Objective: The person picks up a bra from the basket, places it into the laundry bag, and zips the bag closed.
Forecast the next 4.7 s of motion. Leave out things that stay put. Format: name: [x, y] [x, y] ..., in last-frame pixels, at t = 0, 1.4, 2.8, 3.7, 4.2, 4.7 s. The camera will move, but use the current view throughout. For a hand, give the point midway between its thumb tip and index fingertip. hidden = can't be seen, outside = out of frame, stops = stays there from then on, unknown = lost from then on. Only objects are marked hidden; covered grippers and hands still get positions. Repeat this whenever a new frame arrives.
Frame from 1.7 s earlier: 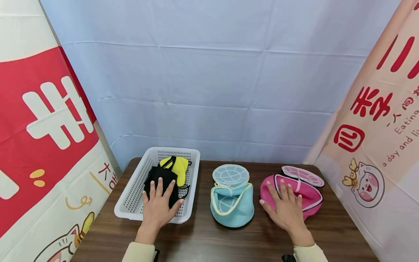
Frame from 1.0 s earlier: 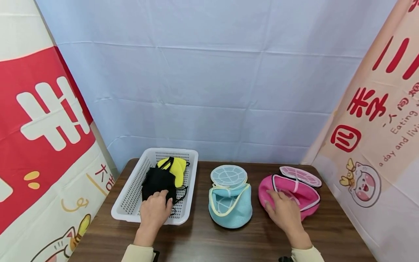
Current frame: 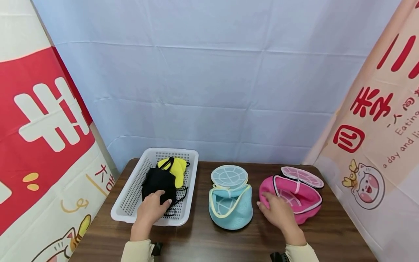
left hand: [172, 197] [167, 187] [161, 187] [157, 182] stops
right hand: [264, 198] [257, 191] [249, 188] [254, 196] stops

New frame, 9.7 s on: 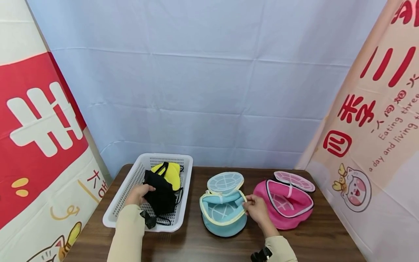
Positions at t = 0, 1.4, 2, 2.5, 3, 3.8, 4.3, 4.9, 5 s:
black bra: [161, 192] [167, 185] [171, 178] [175, 174] [180, 170] [194, 167] [201, 168] [209, 174] [210, 176]
left hand: [152, 189] [166, 180] [170, 177] [175, 172] [180, 170] [194, 169] [201, 169] [209, 175] [210, 177]

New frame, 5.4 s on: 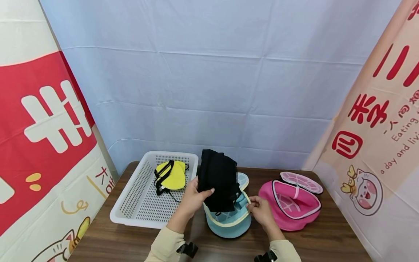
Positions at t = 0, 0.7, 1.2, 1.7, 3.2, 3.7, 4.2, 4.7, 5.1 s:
black bra: [219, 180] [220, 187] [221, 191] [222, 194] [230, 209] stops
left hand: [218, 182] [218, 190] [221, 192] [221, 198] [226, 208] [227, 212] [230, 211] [234, 212] [229, 212]

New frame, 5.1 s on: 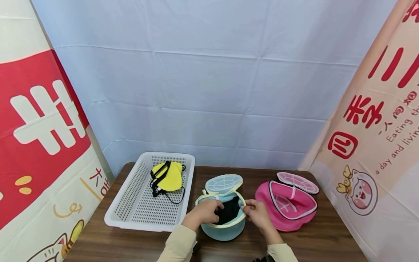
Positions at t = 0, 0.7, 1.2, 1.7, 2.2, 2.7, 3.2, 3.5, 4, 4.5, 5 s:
black bra: [227, 210] [229, 207] [229, 207] [227, 209] [221, 216] stops
left hand: [226, 214] [232, 217] [232, 218] [231, 214] [226, 202] [215, 201] [207, 203] [208, 199] stops
right hand: [247, 205] [245, 204] [244, 202] [245, 204] [246, 205] [246, 205] [247, 205] [248, 205] [248, 205] [251, 198] [248, 190]

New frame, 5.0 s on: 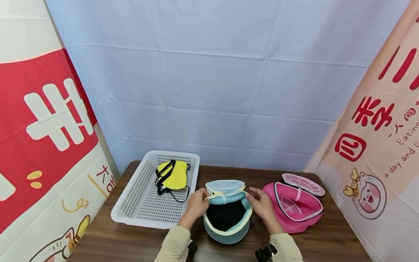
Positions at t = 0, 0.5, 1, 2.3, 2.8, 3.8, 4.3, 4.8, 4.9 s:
right hand: [253, 191] [252, 185] [249, 183] [249, 183] [250, 181] [254, 182] stops

